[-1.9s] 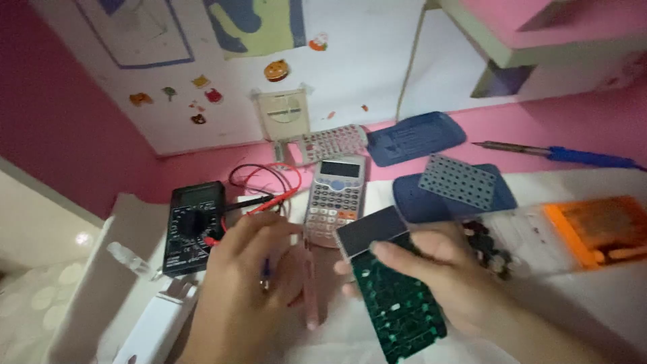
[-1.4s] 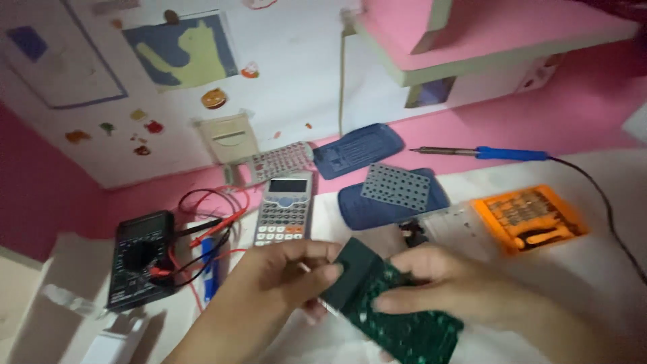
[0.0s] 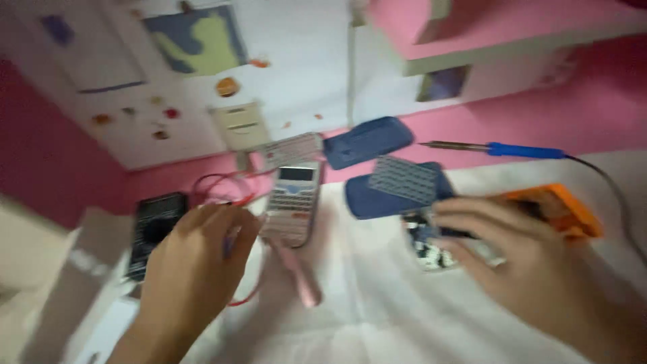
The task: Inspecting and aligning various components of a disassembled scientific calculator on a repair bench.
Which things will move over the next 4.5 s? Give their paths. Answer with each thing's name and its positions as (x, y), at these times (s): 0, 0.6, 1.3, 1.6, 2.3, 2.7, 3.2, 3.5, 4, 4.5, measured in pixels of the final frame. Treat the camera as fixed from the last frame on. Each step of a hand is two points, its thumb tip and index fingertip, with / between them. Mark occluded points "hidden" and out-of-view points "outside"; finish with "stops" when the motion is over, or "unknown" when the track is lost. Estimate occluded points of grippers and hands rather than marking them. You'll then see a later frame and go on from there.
green circuit board with display: (495, 222) (469, 216) stops
pink cleaning pen: (296, 273) (291, 265) (200, 211) (162, 209) (203, 230) (217, 235) (213, 224) (215, 223) (237, 266) (237, 266)
gray rubber keypad membrane: (403, 180) (403, 180) (403, 180) (403, 180) (403, 180) (368, 189) (370, 191) (371, 191) (370, 191) (371, 185)
dark blue calculator back case: (397, 192) (397, 192) (397, 192) (397, 192) (378, 194) (357, 200) (356, 202) (356, 205) (351, 203) (337, 203)
left hand: (254, 227)/(247, 231) (238, 250)/(211, 278) (188, 229)/(181, 239) (150, 224)/(152, 228) (194, 239)/(195, 222) (214, 243)/(212, 225) (215, 239)/(210, 211) (214, 236)/(212, 211) (182, 222)/(180, 212) (102, 210)/(114, 218)
right hand: (439, 244)/(432, 221) (289, 286)/(288, 299) (282, 253)/(278, 238) (321, 228)/(319, 217) (356, 232)/(331, 223) (326, 235)/(324, 246) (342, 217)/(338, 199) (345, 214)/(343, 190) (342, 225)/(341, 214) (335, 229)/(338, 205)

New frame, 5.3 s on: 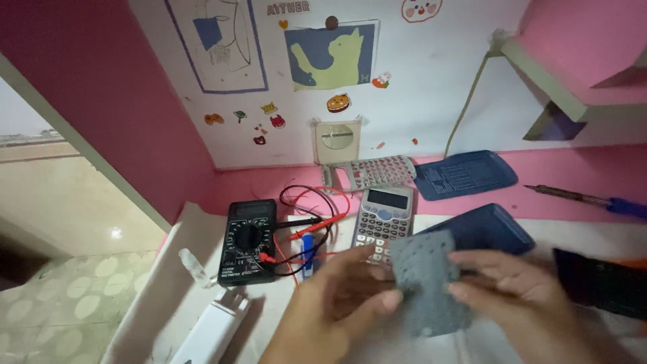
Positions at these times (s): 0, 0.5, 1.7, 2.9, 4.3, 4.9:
gray rubber keypad membrane: (430, 284) (351, 254) (329, 249) (422, 246) (472, 271) (460, 277)
silver calculator faceplate: (369, 174) (369, 174) (382, 169) (455, 233) stops
small clear spray bottle: (196, 269) (196, 269) (196, 269) (196, 269) (207, 258) (398, 292)
left hand: (393, 299)/(377, 250) (330, 255)/(320, 253) (315, 243)/(314, 239) (397, 268)/(413, 254) (223, 249)/(218, 271) (382, 254)/(418, 314)
right hand: (453, 293)/(451, 258) (435, 290)/(429, 263) (429, 175)/(415, 162) (496, 242)/(490, 221) (490, 249)/(454, 226) (462, 295)/(447, 268)

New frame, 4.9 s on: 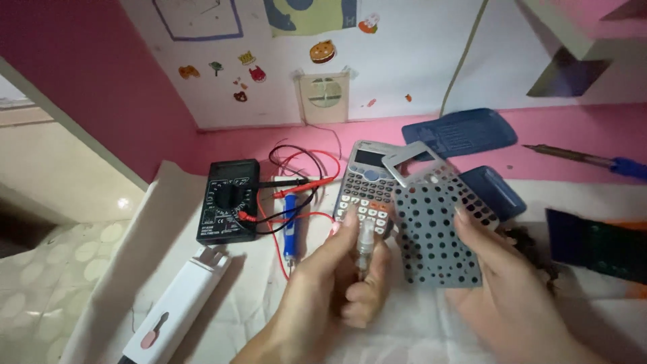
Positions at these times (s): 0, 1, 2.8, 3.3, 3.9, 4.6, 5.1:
gray rubber keypad membrane: (438, 235) (421, 250) (425, 248) (432, 235) (429, 237) (423, 241) (422, 247)
small clear spray bottle: (365, 246) (360, 256) (265, 195) (173, 211) (177, 220) (181, 231) (181, 231)
left hand: (349, 206)/(381, 266) (385, 249)/(377, 253) (290, 186)/(280, 197) (191, 215)/(183, 219) (226, 198)/(214, 193) (201, 286)/(188, 284) (331, 247)/(323, 239)
right hand: (437, 252)/(425, 226) (459, 213)/(397, 206) (431, 274)/(442, 225) (438, 243)/(420, 213) (432, 250)/(416, 221) (431, 251)/(416, 214) (440, 227)/(398, 210)

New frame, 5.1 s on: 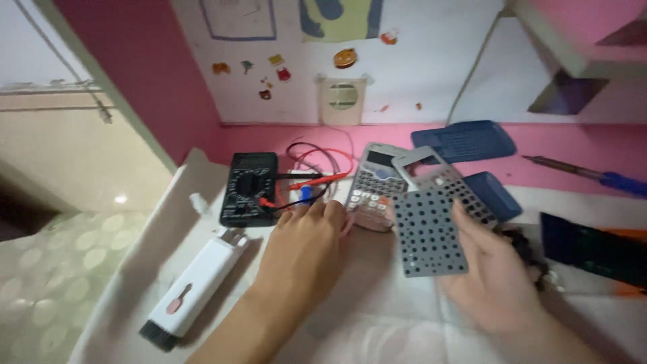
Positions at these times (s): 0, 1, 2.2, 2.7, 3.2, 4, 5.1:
pink cleaning pen: (348, 224) (415, 228) (427, 235) (416, 222) (413, 226) (419, 220) (410, 216)
gray rubber keypad membrane: (430, 232) (441, 239) (444, 232) (433, 241) (431, 230) (430, 230) (426, 232)
left hand: (344, 233)/(337, 225) (380, 249)/(423, 214) (394, 254)/(428, 215) (374, 246)/(412, 208) (401, 252)/(410, 216) (389, 247)/(414, 209) (386, 253)/(409, 211)
right hand: (447, 214)/(410, 199) (448, 229)/(426, 220) (462, 207)/(418, 202) (441, 286)/(454, 215) (447, 238)/(442, 228) (430, 216)/(444, 241) (451, 221)/(460, 231)

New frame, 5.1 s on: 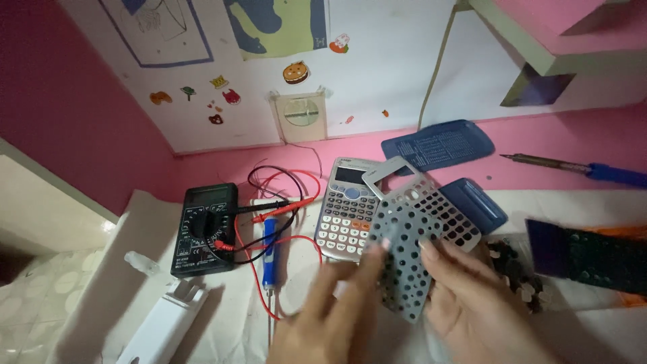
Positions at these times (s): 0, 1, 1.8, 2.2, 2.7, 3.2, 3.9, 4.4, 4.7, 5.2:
pink cleaning pen: (383, 247) (379, 249) (397, 260) (375, 244) (377, 245) (368, 268) (356, 260) (353, 260) (344, 249) (347, 257)
gray rubber keypad membrane: (404, 261) (408, 255) (410, 248) (415, 242) (421, 238) (407, 260) (400, 263) (407, 262) (403, 263) (404, 278)
left hand: (358, 297)/(378, 247) (348, 289)/(374, 248) (371, 287)/(386, 254) (344, 286)/(373, 247) (344, 284)/(376, 244) (340, 280)/(380, 257) (339, 268)/(367, 239) (336, 273)/(367, 239) (330, 268)/(364, 237) (341, 278)/(373, 244)
right hand: (430, 244)/(440, 258) (438, 237)/(452, 256) (442, 235)/(439, 239) (444, 232)/(426, 225) (424, 193)/(441, 201) (407, 185)/(417, 198) (431, 239)/(434, 258) (395, 195)/(386, 209) (411, 224)/(402, 238) (394, 217)/(385, 236)

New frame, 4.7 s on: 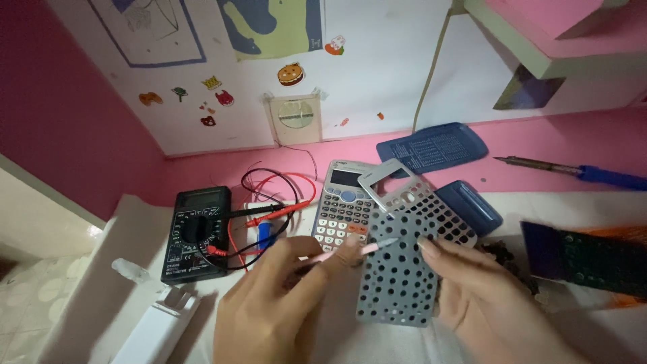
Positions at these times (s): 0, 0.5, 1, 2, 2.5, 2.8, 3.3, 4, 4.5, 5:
pink cleaning pen: (339, 255) (342, 264) (336, 260) (338, 260) (342, 265) (349, 271) (359, 270) (374, 258) (371, 282) (364, 279)
gray rubber keypad membrane: (398, 268) (399, 284) (405, 281) (403, 272) (408, 268) (408, 274) (405, 270) (410, 265) (415, 263) (419, 270)
left hand: (324, 274)/(358, 242) (336, 285)/(368, 249) (344, 290)/(364, 250) (328, 278)/(360, 244) (333, 278)/(363, 252) (349, 291)/(372, 257) (341, 282)/(373, 251) (342, 276)/(368, 249) (351, 302)/(394, 271) (339, 294)/(385, 272)
right hand: (405, 229)/(397, 243) (388, 222)/(380, 240) (398, 220)/(417, 261) (409, 215)/(397, 225) (422, 240)/(404, 234) (410, 224)/(393, 220) (415, 229)/(401, 229) (425, 241)/(406, 242) (432, 230)/(416, 236) (415, 204)/(400, 211)

